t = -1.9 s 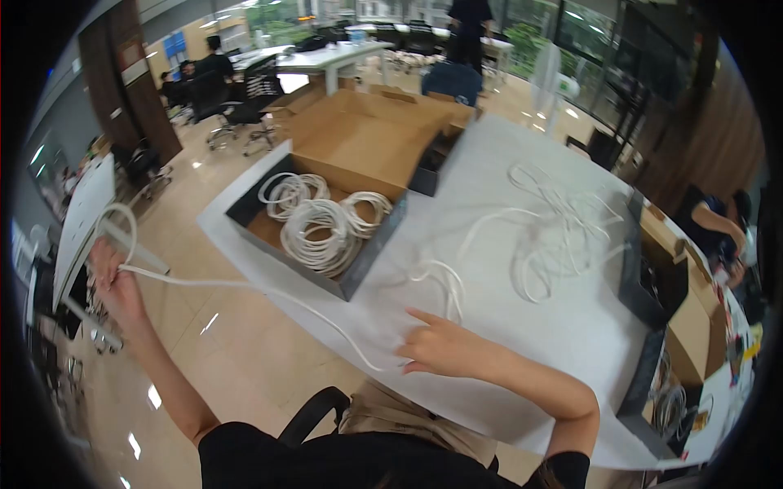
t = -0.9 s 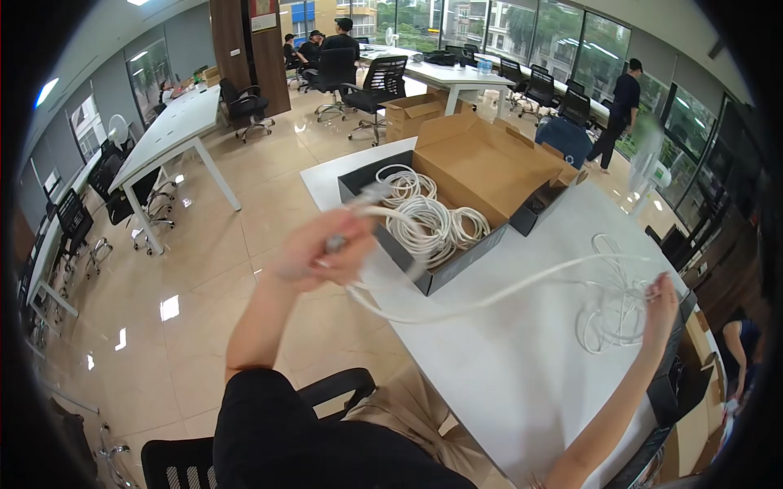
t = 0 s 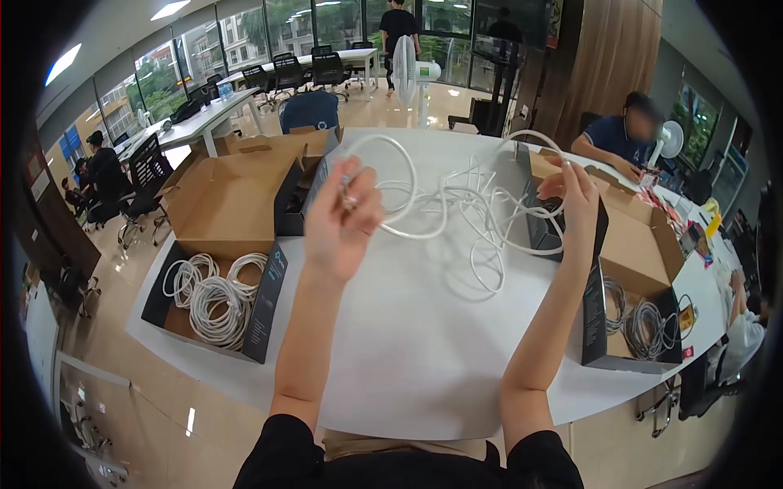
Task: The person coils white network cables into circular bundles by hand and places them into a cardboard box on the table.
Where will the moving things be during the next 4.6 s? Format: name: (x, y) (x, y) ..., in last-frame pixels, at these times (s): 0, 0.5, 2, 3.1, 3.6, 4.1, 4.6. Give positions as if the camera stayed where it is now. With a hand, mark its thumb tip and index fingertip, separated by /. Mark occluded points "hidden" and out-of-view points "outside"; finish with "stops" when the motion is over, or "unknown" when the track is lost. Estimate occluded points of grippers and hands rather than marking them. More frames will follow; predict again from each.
white network cable: (459, 202) (407, 260) (413, 243) (358, 228) (335, 241) (307, 274) (375, 222)
left hand: (339, 161)/(352, 176) (271, 161)/(276, 172) (453, 289)/(448, 272) (182, 198)/(207, 192) (93, 330)/(112, 292) (84, 293)/(81, 267) (275, 176)/(292, 170)
right hand: (564, 164)/(549, 161) (454, 193)/(449, 236) (413, 230)/(419, 219) (358, 234)/(366, 220) (402, 248)/(401, 222) (467, 250)/(460, 239) (427, 294)/(425, 243)

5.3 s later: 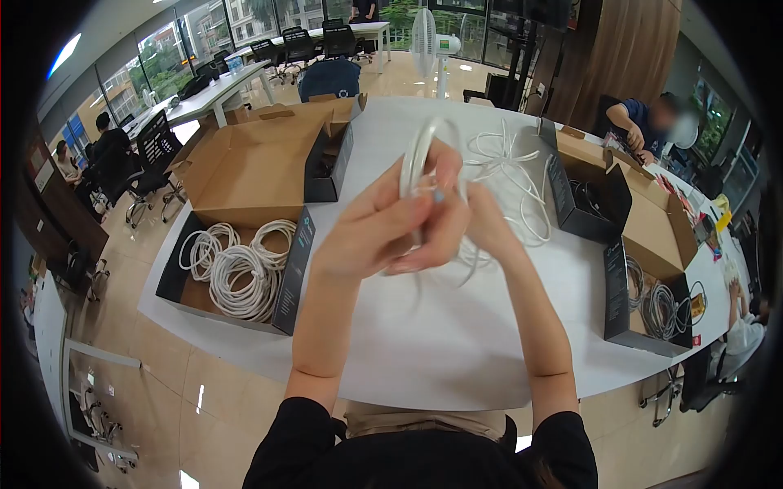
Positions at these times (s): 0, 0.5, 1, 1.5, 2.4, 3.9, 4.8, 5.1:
white network cable: (465, 177) (408, 203) (455, 189) (512, 240) (504, 188) (539, 168) (512, 222) (461, 240)
left hand: (425, 191)/(447, 186) (366, 118)/(361, 111) (440, 160)/(436, 160) (497, 325)/(499, 319) (457, 160)/(477, 199) (372, 129)/(381, 125) (482, 163)/(508, 193) (458, 152)/(486, 151)
right hand: (441, 191)/(428, 185) (406, 250)/(402, 234) (486, 200)/(493, 185) (552, 237)/(591, 202) (550, 163)/(495, 171) (700, 201)/(688, 211) (584, 165)/(581, 211) (531, 185)/(526, 231)

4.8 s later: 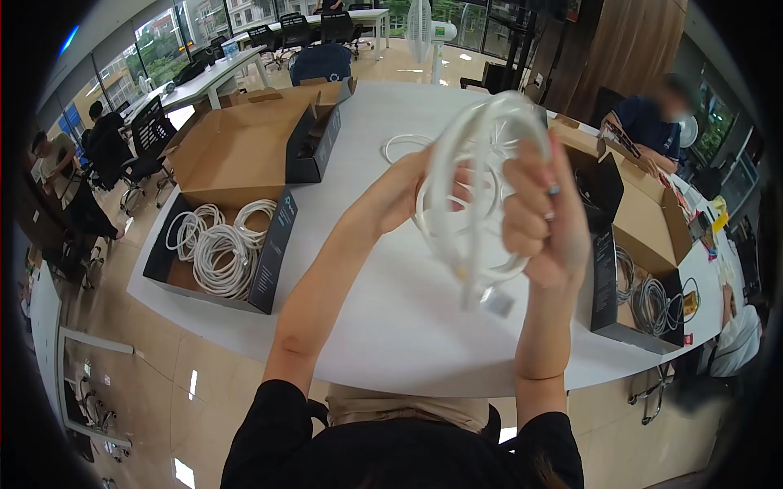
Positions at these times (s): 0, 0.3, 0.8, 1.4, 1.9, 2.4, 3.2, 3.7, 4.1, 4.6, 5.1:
white network cable: (480, 196) (420, 212) (401, 173) (391, 174) (415, 165) (401, 141) (478, 186) (455, 200) (475, 194) (449, 176) (453, 176)
left hand: (450, 136)/(480, 168) (419, 122)/(453, 123) (392, 153)/(404, 123) (325, 137)/(371, 141) (315, 111)/(364, 105) (296, 85)/(331, 86) (442, 134)/(476, 149) (463, 201)/(447, 227) (454, 161)/(472, 162) (408, 114)/(450, 107) (426, 133)/(447, 151)
right hand: (556, 134)/(551, 181) (492, 152)/(486, 201) (503, 152)/(471, 160) (450, 192)/(392, 175) (383, 207)/(376, 182) (477, 146)/(450, 137) (503, 146)/(496, 146) (487, 173)/(471, 180) (548, 157)/(525, 157) (489, 128)/(473, 154) (483, 137)/(484, 148)

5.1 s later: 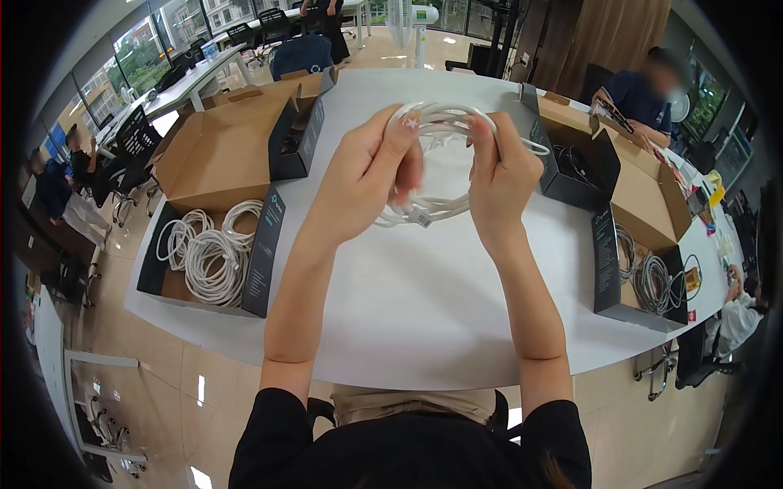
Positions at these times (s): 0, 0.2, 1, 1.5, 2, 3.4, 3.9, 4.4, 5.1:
white network cable: (443, 163) (428, 164) (414, 168) (404, 145) (445, 175) (502, 129) (553, 152) (518, 216) (431, 243)
left hand: (409, 117)/(434, 136) (378, 108)/(408, 138) (313, 85)/(320, 88) (313, 80)/(336, 77) (421, 148)/(450, 146) (285, 192)/(283, 57) unknown
right hand: (473, 118)/(474, 130) (523, 114)/(479, 105) (496, 121)/(478, 121) (471, 109)/(452, 100) (518, 101)/(491, 92) (540, 114)/(540, 99) (630, 125)/(620, 108) (570, 182)/(584, 150) (478, 155)/(474, 140)

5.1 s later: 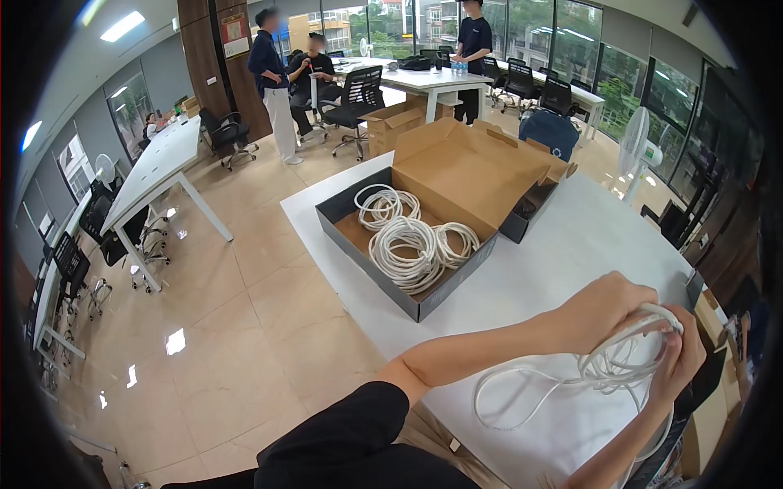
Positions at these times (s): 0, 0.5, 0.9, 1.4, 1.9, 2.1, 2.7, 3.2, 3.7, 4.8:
white network cable: (618, 364) (626, 348) (626, 340) (630, 306) (605, 289) (614, 293) (616, 319) (638, 325) (626, 314) (639, 342)
left hand: (653, 330)/(645, 315) (646, 288)/(636, 302) (634, 259)/(623, 278) (606, 203)/(598, 226) (597, 200)/(591, 221) (607, 215)/(598, 234) (613, 292)/(625, 278) (531, 160)/(541, 158) (506, 140)/(517, 138) (595, 222)/(601, 245)
right hand: (672, 328)/(671, 315) (667, 301)/(670, 293) (712, 307)/(683, 293) (728, 341)/(694, 343) (635, 346)/(627, 351) (648, 314)/(643, 308) (683, 299)/(681, 289) (741, 345)/(743, 336) (705, 360)/(713, 346) (705, 296)/(693, 289)

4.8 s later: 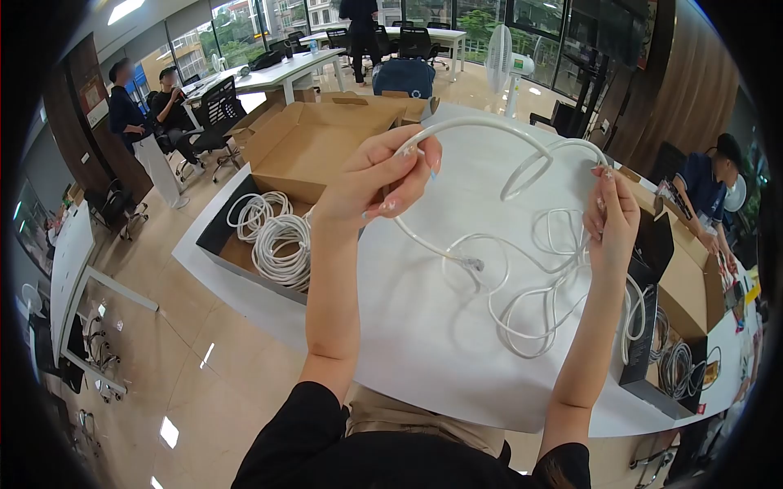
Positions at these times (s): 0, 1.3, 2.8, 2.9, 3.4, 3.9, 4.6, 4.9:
white network cable: (538, 251) (547, 259) (524, 275) (526, 275) (538, 272) (551, 238) (613, 261) (614, 245)
left hand: (409, 146)/(431, 167) (501, 150)/(513, 196) (523, 222)/(500, 220) (517, 213)/(498, 207) (525, 206)/(513, 214) (504, 161)/(521, 176) (547, 257)/(562, 239) (487, 148)/(501, 141)
right hand: (609, 173)/(591, 171) (609, 180)/(594, 174) (518, 236)/(525, 198) (516, 235)/(523, 194) (530, 224)/(549, 181) (584, 198)/(562, 201) (716, 230)/(703, 222) (722, 233)/(708, 224)

